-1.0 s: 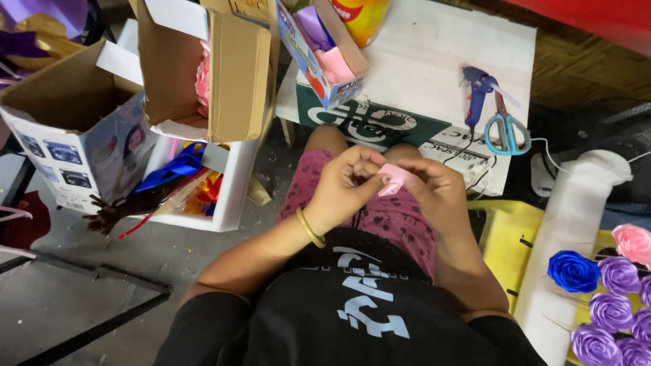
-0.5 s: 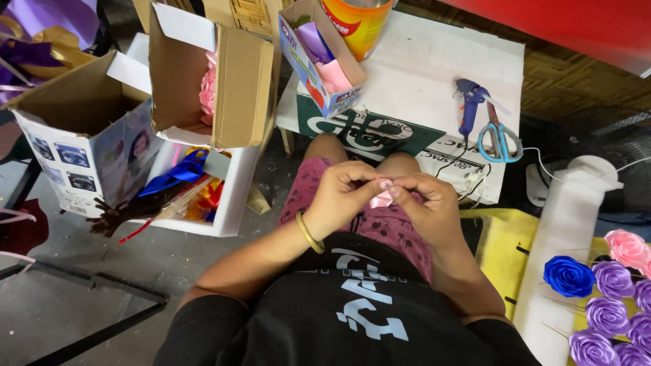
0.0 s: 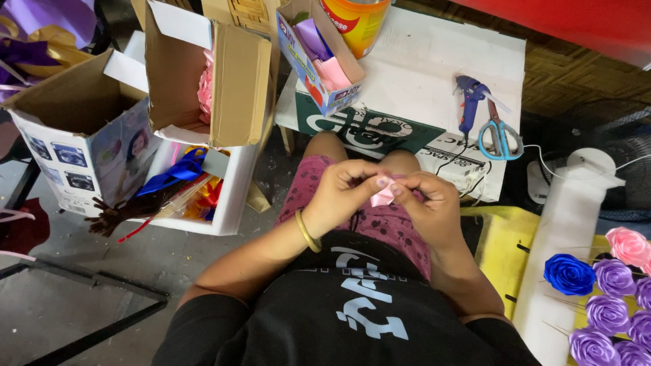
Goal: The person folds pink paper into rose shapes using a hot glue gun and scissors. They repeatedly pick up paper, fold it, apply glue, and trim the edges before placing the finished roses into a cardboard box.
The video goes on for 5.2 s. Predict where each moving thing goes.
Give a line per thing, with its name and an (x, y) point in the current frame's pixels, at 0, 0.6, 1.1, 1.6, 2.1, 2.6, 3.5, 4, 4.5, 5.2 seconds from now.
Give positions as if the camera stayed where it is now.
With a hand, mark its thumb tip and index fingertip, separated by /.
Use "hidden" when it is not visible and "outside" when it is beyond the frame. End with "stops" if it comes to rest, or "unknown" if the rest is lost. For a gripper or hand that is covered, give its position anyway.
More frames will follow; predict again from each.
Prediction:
pink folded ribbon petal: (384, 192) (385, 192) (390, 189) (377, 179) (366, 170) (363, 158) (366, 164) (360, 160) (359, 161) (374, 179)
blue hot glue gun: (471, 97) (471, 97) (471, 97) (471, 97) (471, 95) (465, 147) (438, 189) (504, 154) (470, 98) (449, 101)
left hand: (385, 178)/(386, 173) (388, 185)/(387, 182) (382, 185)/(381, 183) (377, 180)/(380, 170) (371, 176)/(369, 161) (361, 161)/(364, 156) (364, 162)/(369, 162) (359, 157)/(360, 161) (359, 162)/(361, 158) (373, 176)/(377, 173)
right hand: (390, 185)/(392, 185) (391, 185)/(391, 179) (394, 194)/(399, 159) (431, 158)/(434, 154) (459, 99)/(471, 103) (455, 153)/(456, 150) (426, 195)/(441, 192) (503, 160)/(508, 146) (458, 104)/(468, 111) (390, 195)/(389, 193)

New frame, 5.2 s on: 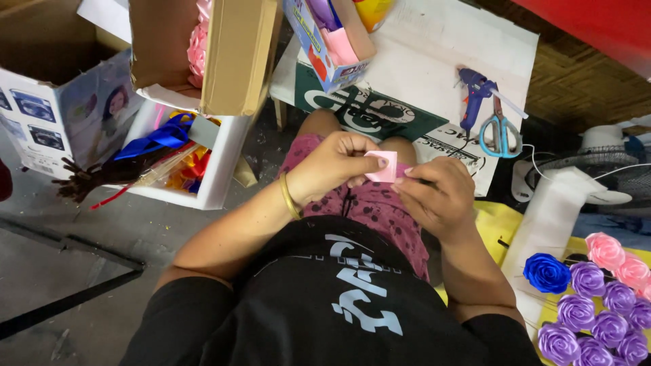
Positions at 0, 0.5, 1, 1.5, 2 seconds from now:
left hand: (381, 163)/(385, 160) (387, 172)/(391, 167) (389, 184)/(392, 167) (383, 175)/(386, 162) (377, 162)/(379, 154)
right hand: (398, 185)/(397, 183) (392, 173)/(396, 170) (396, 173)/(410, 156) (392, 174)/(394, 169) (433, 152)/(425, 163)

